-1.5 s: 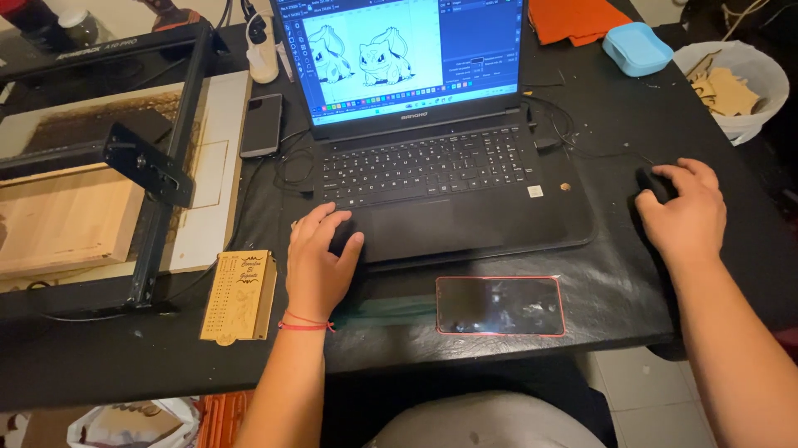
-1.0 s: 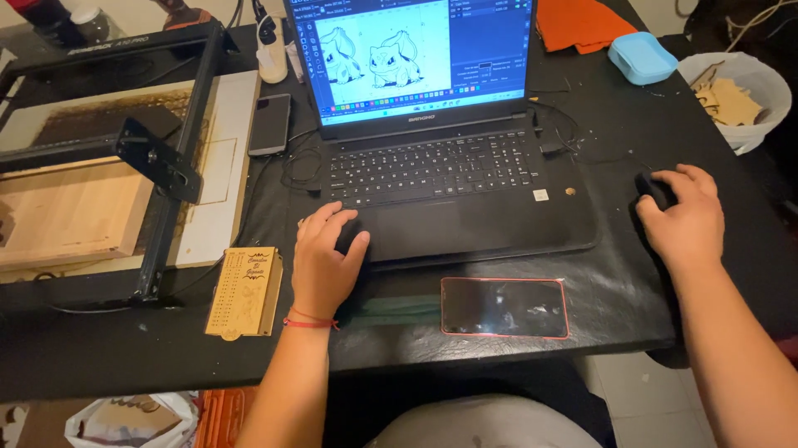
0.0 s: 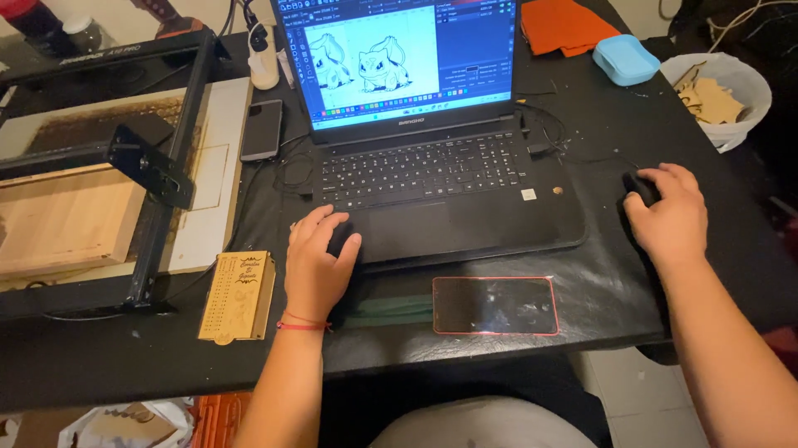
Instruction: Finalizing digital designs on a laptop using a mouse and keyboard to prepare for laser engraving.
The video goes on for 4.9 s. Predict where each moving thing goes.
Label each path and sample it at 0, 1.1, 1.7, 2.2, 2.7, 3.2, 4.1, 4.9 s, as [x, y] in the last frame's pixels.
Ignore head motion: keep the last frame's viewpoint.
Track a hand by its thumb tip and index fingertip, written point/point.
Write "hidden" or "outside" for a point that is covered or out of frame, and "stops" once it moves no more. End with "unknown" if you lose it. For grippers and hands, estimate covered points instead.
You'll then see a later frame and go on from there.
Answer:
right hand: [636, 197]/[639, 176] [639, 194]/[660, 173] [637, 195]/[656, 167] [635, 191]/[648, 172] [632, 192]/[645, 172] [633, 192]/[645, 170] [636, 193]/[658, 170] [640, 196]/[644, 176]

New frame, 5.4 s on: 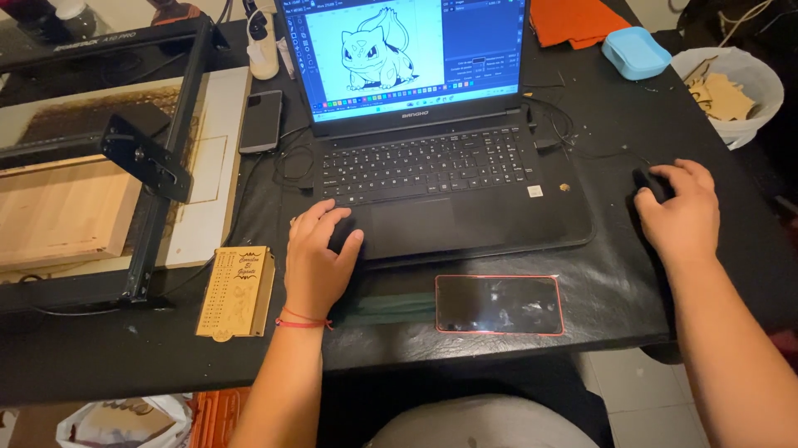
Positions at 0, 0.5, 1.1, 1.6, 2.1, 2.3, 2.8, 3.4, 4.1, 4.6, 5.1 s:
right hand: [647, 193]/[650, 173] [647, 193]/[652, 171] [645, 190]/[650, 170] [645, 192]/[654, 169] [641, 192]/[652, 170] [641, 191]/[657, 168] [644, 190]/[668, 162] [637, 191]/[646, 170] stops

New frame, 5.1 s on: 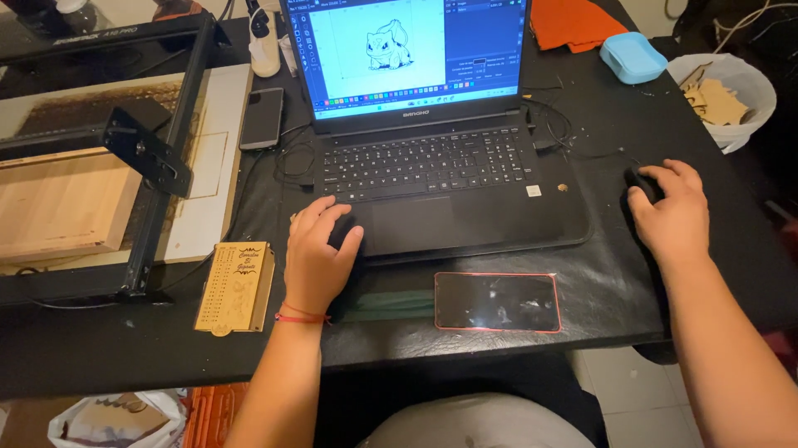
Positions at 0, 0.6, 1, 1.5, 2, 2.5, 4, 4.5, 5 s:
right hand: [636, 191]/[639, 173] [637, 192]/[639, 174] [637, 192]/[639, 174] [637, 194]/[642, 173] [631, 191]/[641, 172] [631, 190]/[638, 172] [514, 173]/[501, 168] [521, 177]/[513, 177] [506, 176]/[505, 169]

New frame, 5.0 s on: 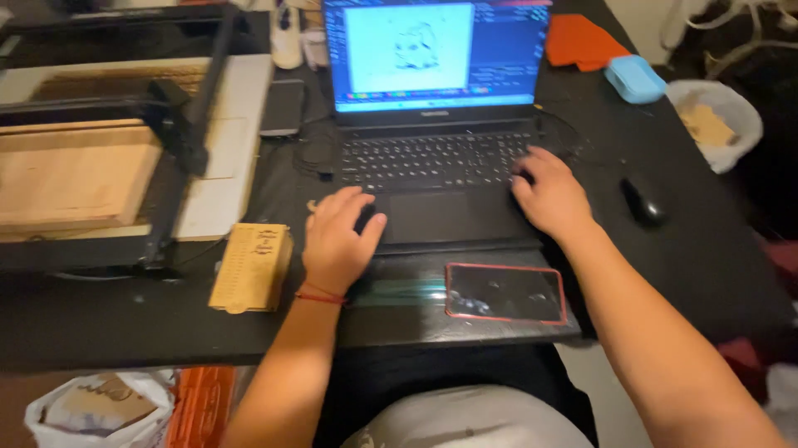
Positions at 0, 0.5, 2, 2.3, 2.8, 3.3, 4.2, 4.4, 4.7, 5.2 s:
right hand: [518, 178]/[517, 172] [480, 165]/[490, 149] [631, 201]/[638, 177] [630, 202]/[637, 179] [625, 199]/[642, 171] [531, 181]/[519, 167] [628, 204]/[639, 179] [633, 207]/[635, 183] [632, 206]/[639, 179] [636, 206]/[643, 183]

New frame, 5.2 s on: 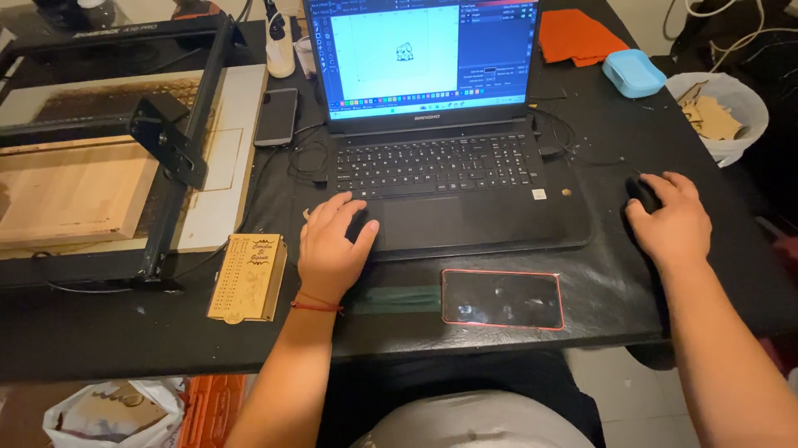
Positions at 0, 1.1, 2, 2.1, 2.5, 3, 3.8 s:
left hand: [370, 224]/[365, 207] [371, 225]/[365, 207] [387, 201]/[363, 183] [386, 202]/[365, 183] [388, 203]/[365, 182] [389, 202]/[360, 172] [387, 204]/[365, 174]

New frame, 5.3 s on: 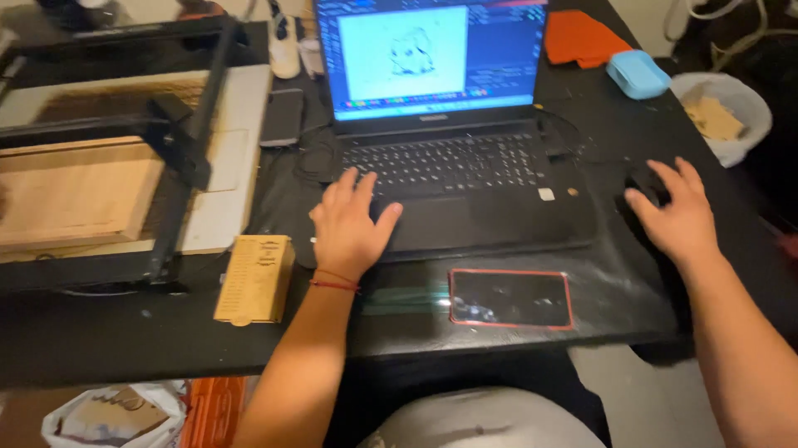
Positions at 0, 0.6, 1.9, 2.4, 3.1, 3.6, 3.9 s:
right hand: [632, 195]/[649, 166] [534, 191]/[517, 178] [638, 203]/[643, 179] stops

